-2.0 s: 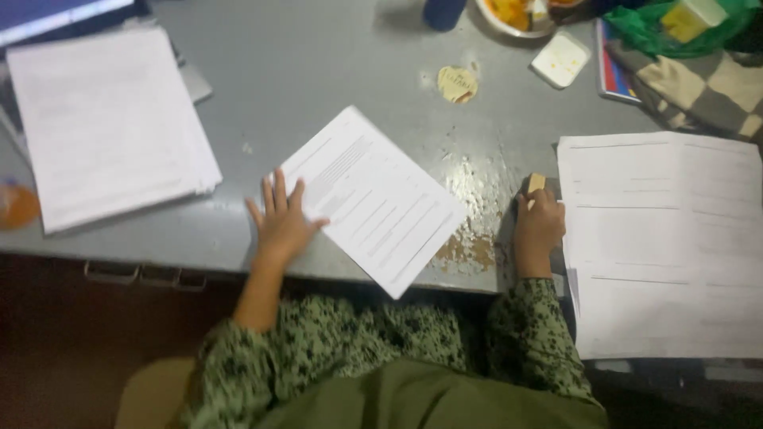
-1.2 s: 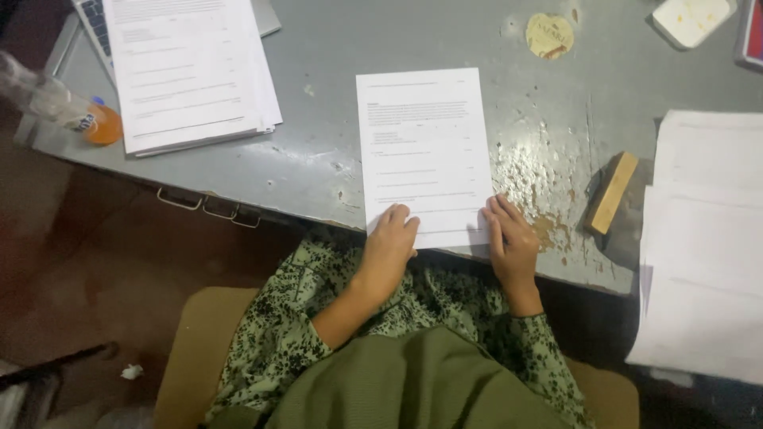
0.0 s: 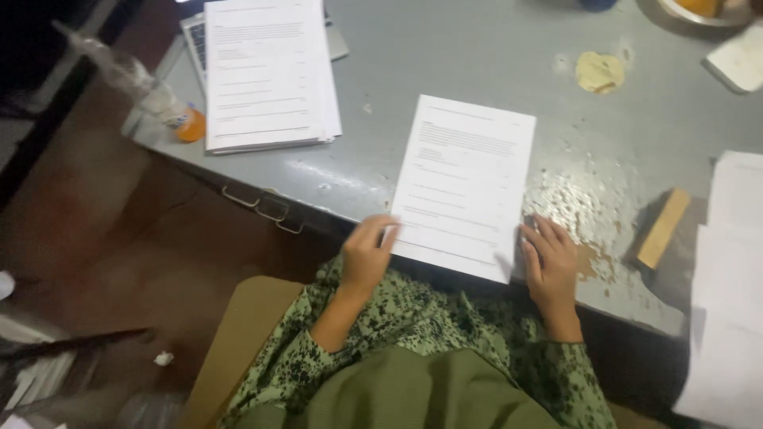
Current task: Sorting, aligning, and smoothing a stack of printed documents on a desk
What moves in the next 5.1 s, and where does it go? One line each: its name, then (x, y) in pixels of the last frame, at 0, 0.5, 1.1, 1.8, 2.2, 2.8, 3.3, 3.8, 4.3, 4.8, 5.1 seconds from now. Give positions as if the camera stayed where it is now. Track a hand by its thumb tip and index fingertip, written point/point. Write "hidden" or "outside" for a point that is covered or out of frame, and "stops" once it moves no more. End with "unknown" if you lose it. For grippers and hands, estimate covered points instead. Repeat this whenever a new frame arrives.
folded printed paper booklet: (463, 187) (465, 180) (314, 73) (271, 66) (261, 73) stops
small wooden block: (663, 228) (663, 228) (663, 228) (663, 228) (663, 228) (661, 212) (702, 142) (688, 138) stops
large printed paper sheet: (731, 292) (731, 292) (731, 292) (731, 292) (731, 292) (731, 292) (731, 292) outside outside (560, 101) (429, 179)
left hand: (400, 227)/(400, 223) (420, 235)/(422, 250) (261, 152)/(278, 161) (247, 126)/(258, 136) (248, 135)/(275, 161) (387, 166)/(391, 173) (389, 163)/(391, 177) (386, 163)/(386, 179) (391, 166)/(394, 178) (325, 173)/(379, 179) (298, 186)/(336, 180)
right hand: (526, 242)/(522, 226) (538, 242)/(541, 220) (539, 239)/(542, 220) (537, 229)/(536, 215) (543, 232)/(546, 219) (633, 233)/(657, 224) (647, 172)/(673, 155) (687, 379)/(739, 350) outside (547, 309)/(521, 282) (481, 308)/(472, 281)

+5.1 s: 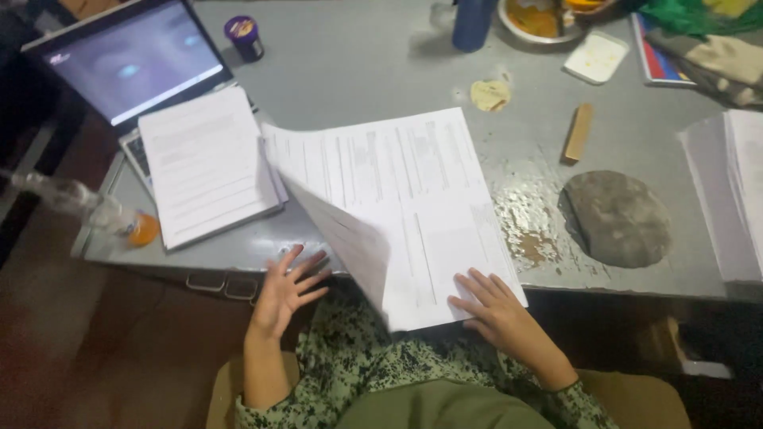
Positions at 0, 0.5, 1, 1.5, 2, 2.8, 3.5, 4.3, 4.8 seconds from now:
large printed paper sheet: (381, 220) (399, 220) (393, 219) (480, 205) (504, 209) (463, 228) (499, 212) (648, 189) outside
large folded printed paper sheet: (387, 203) (399, 223) (393, 227) (424, 216) (398, 208) (333, 245) (338, 237) (399, 203) (428, 208)
left hand: (264, 260)/(300, 246) (302, 266)/(279, 250) (350, 280)/(333, 272) (357, 283)/(348, 288) (316, 265)/(317, 265) (260, 302)/(256, 305) (277, 292)/(260, 288) (343, 277)/(344, 275) (413, 301)/(411, 297)
right hand: (467, 325)/(450, 302) (413, 301)/(458, 255) (480, 276)/(474, 262) (590, 245)/(598, 242) (593, 253)/(608, 252) (588, 271)/(577, 261) (584, 266)/(585, 242) unknown

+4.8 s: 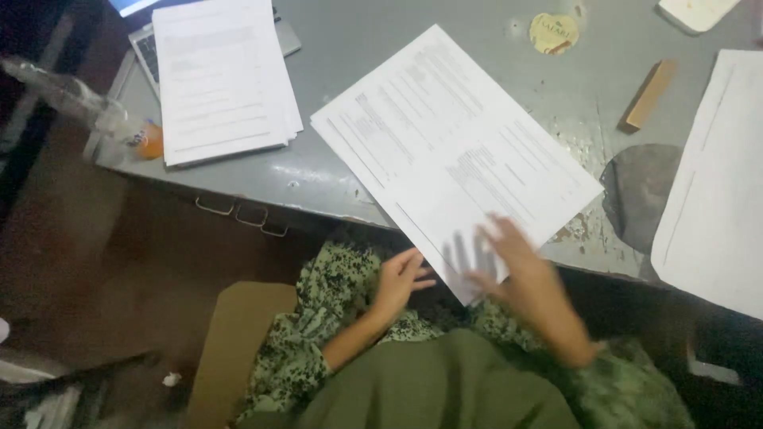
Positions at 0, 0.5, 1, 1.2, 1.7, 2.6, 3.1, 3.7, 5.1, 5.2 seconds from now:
large folded printed paper sheet: (453, 161) (455, 152) (474, 161) (498, 137) (517, 115) (437, 126) (442, 136) (439, 136) (445, 135) (446, 135)
left hand: (420, 256)/(419, 250) (438, 281)/(452, 267) (490, 178)/(490, 171) (509, 166)/(509, 143) (518, 160)/(527, 117) (447, 168)/(448, 143) (431, 258)/(430, 223) (443, 252)/(436, 217) (437, 250)/(436, 218) (436, 251)/(436, 219)
right hand: (465, 272)/(474, 223) (459, 260)/(451, 238) (666, 20)/(655, 17) outside outside (499, 190)/(485, 174) (484, 192)/(475, 180) (474, 206)/(465, 194) (471, 218)/(467, 212) (470, 218)/(465, 211)

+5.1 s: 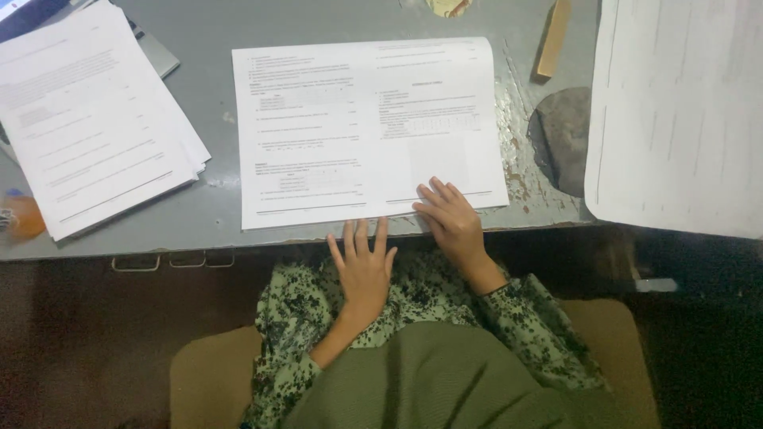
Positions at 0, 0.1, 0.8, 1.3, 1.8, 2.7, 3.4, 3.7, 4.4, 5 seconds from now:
large folded printed paper sheet: (368, 131) (370, 130) (375, 131) (367, 129) (384, 135) hidden hidden (384, 127) (363, 121) (359, 127)

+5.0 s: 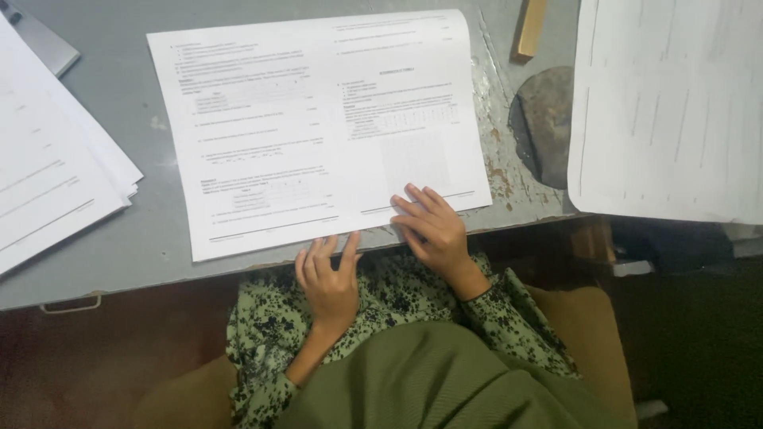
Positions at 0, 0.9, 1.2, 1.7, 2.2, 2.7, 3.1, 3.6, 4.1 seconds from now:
large folded printed paper sheet: (324, 131) (336, 139) (341, 169) (384, 155) (374, 140) (369, 142) (367, 138) (367, 137) (368, 131)
left hand: (359, 251)/(355, 234) (346, 270)/(359, 277) (340, 263)/(349, 265) (297, 187)/(286, 181) (270, 145)/(258, 137) (266, 148)/(253, 141) (265, 147)/(251, 140) (264, 149)/(251, 140) (269, 145)/(252, 135)
right hand: (393, 223)/(387, 220) (386, 251)/(391, 236) (379, 264)/(377, 266) (339, 286)/(324, 259) (336, 208)/(328, 156) (334, 208)/(327, 156) (331, 208)/(326, 155) (328, 211)/(323, 155) (331, 202)/(326, 152)

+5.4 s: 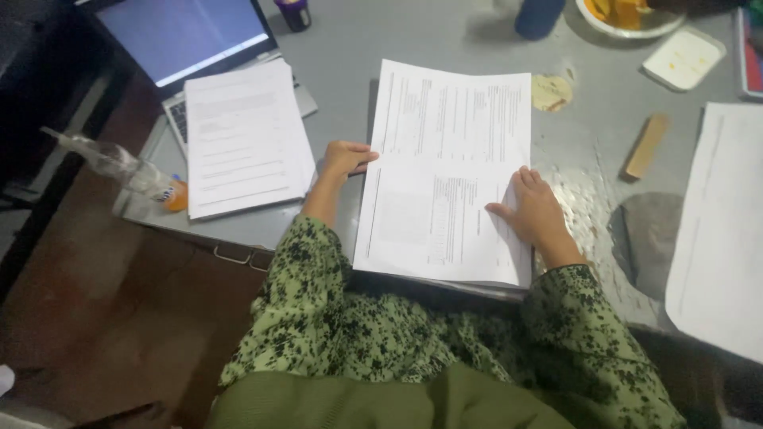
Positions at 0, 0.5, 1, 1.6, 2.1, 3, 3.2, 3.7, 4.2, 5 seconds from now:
small wooden block: (646, 147) (646, 147) (646, 147) (646, 147) (646, 147) (646, 147) (646, 147) (646, 147) (646, 147) (518, 174)
large folded printed paper sheet: (448, 170) (440, 162) (436, 161) (430, 161) (436, 163) (432, 174) (430, 177) (429, 182) (429, 175) (426, 164)
left hand: (378, 156)/(368, 148) (371, 143)/(364, 136) (487, 186)/(492, 177) (502, 192)/(497, 166) (507, 195)/(499, 166) (490, 223)/(490, 179) (496, 221)/(488, 181) (497, 217)/(487, 180) (501, 215)/(488, 180) (501, 200)/(495, 169)
right hand: (489, 206)/(517, 175) (480, 200)/(507, 167) (485, 199)/(504, 168) (493, 217)/(504, 193) (480, 305)/(499, 289) (500, 192)/(510, 165) (502, 168)/(513, 147) (510, 116)/(520, 114) (524, 150)/(535, 113) (511, 193)/(504, 169)

